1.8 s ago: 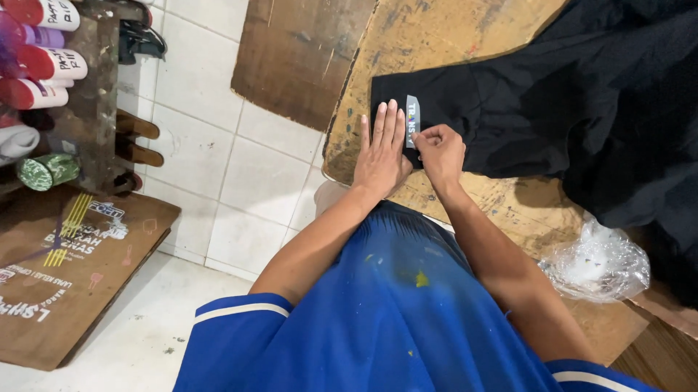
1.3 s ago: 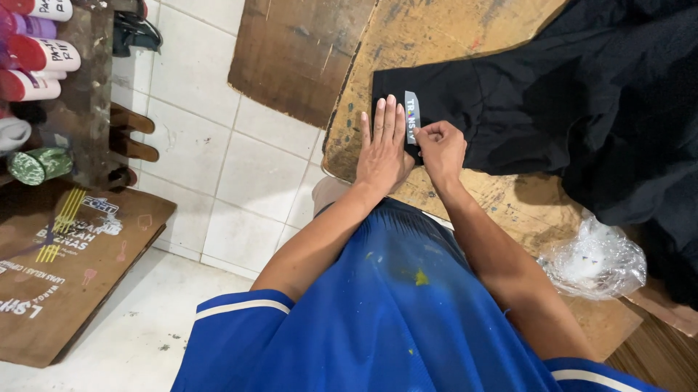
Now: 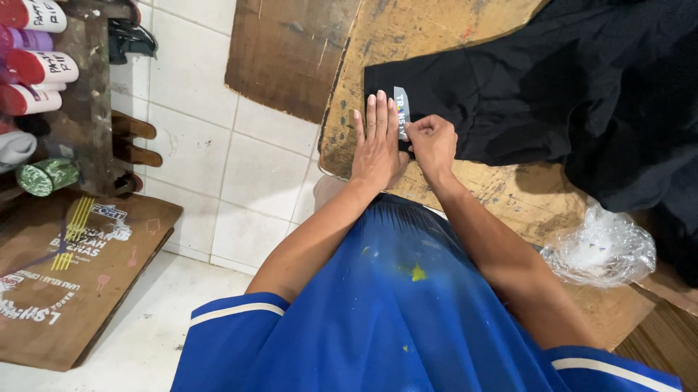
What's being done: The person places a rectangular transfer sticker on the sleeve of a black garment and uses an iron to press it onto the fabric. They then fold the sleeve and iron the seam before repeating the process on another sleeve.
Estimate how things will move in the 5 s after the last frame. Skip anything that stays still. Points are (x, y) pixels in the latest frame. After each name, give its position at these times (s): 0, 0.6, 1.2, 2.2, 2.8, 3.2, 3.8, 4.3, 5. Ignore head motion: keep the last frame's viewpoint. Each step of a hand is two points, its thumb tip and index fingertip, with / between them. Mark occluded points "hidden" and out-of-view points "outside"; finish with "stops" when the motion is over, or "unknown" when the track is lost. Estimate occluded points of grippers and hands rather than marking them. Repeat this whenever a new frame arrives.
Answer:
left hand: (399, 154)/(392, 101) (398, 162)/(406, 124) (398, 164)/(407, 126) (379, 173)/(385, 143) (397, 125)/(398, 105) (349, 121)/(351, 99) (346, 149)/(347, 131) (348, 147)/(350, 129) (352, 145)/(355, 128)
right hand: (407, 126)/(408, 129) (424, 131)/(423, 114) (424, 136)/(437, 102) (410, 127)/(405, 103) stops

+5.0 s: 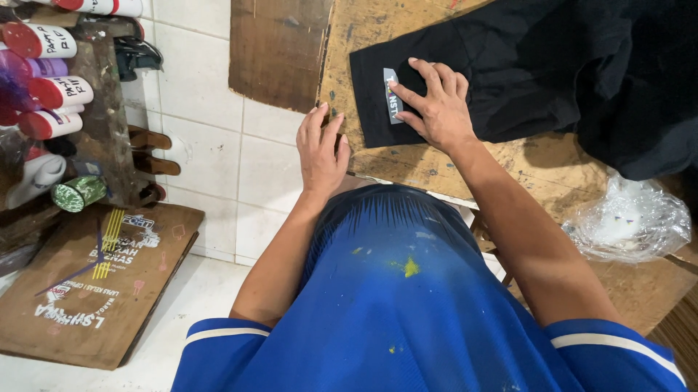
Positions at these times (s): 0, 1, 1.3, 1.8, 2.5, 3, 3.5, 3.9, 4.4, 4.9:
electric clothes iron: hidden hidden (594, 324) (594, 324) (621, 319) (435, 184) (425, 161) (422, 159) (436, 142) (430, 115)
left hand: (341, 136)/(342, 117) (381, 133)/(395, 103) (381, 131)/(397, 107) (382, 138)/(396, 113) (380, 137)/(394, 111) (380, 134)/(395, 108) stops
right hand: (401, 113)/(394, 86) (425, 116)/(430, 85) (492, 225)/(497, 214) (559, 330)/(564, 337) (642, 334)/(633, 339) (430, 183)/(458, 187) (414, 163)/(442, 168) (407, 158)/(437, 163) (428, 144)/(459, 146) (422, 117)/(453, 114)

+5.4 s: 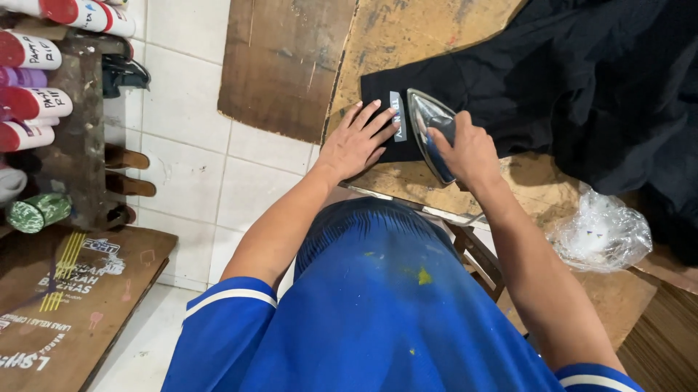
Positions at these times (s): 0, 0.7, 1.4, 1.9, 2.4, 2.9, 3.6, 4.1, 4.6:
electric clothes iron: (436, 134) (417, 139) (419, 136) (422, 151) (422, 144) (439, 163) (428, 163) (426, 159) (428, 166)
left hand: (385, 148)/(399, 124) (370, 154)/(374, 129) (380, 136)/(381, 98) (380, 139)/(382, 101) stops
right hand: (431, 133)/(457, 134) (412, 139)/(435, 142) (410, 137)/(434, 137) (414, 153)/(438, 152) (413, 151)/(437, 145) (435, 167)/(457, 170) (417, 164)/(439, 163) (416, 167)/(440, 164) (417, 172)/(442, 168)

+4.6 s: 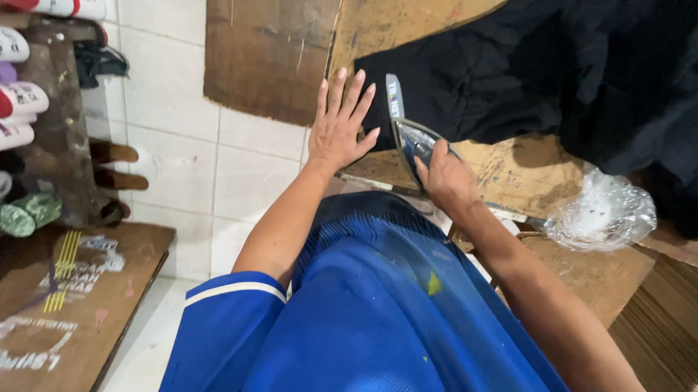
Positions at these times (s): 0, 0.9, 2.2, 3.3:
electric clothes iron: (424, 154) (412, 126) (501, 251) (564, 321)
left hand: (379, 131)/(375, 87) (377, 130)/(373, 86) (301, 197)/(276, 180) (380, 178)/(384, 170)
right hand: (414, 162)/(439, 156) (408, 127)/(433, 127) (529, 235)/(521, 245) (560, 335)/(555, 333)

